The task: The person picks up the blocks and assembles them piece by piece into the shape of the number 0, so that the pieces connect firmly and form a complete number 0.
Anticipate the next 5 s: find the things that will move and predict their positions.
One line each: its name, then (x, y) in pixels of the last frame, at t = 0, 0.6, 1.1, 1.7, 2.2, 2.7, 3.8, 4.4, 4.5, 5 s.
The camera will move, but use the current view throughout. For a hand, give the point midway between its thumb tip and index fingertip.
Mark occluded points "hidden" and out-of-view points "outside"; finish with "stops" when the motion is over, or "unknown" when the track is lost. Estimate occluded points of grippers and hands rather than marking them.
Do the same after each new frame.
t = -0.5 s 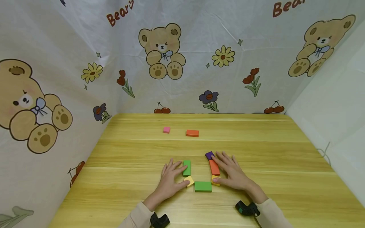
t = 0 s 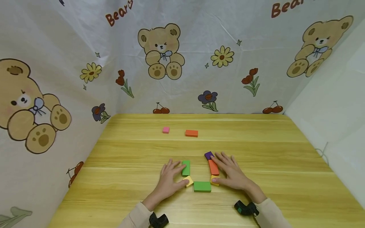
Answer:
small pink square block: (166, 130) (166, 130) (166, 130) (166, 130) (168, 131) (167, 132) (185, 147) (188, 154) stops
left hand: (189, 173) (168, 135) (167, 130) (168, 131) (168, 132) (168, 133) (185, 147) (188, 154) stops

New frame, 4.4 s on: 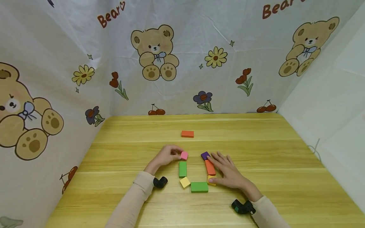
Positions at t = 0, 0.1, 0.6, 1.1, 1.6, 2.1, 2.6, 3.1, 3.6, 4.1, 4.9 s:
left hand: (185, 155) (185, 155) (185, 156) (185, 157) (184, 156) (185, 154) (187, 167) unknown

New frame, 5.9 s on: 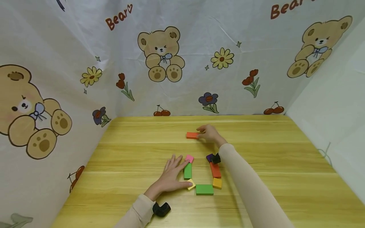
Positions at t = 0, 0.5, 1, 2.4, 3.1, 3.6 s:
orange rectangular block: (193, 136) (193, 136) (195, 136) (199, 152) stops
right hand: (200, 133) (199, 136) (202, 136) (206, 152) stops

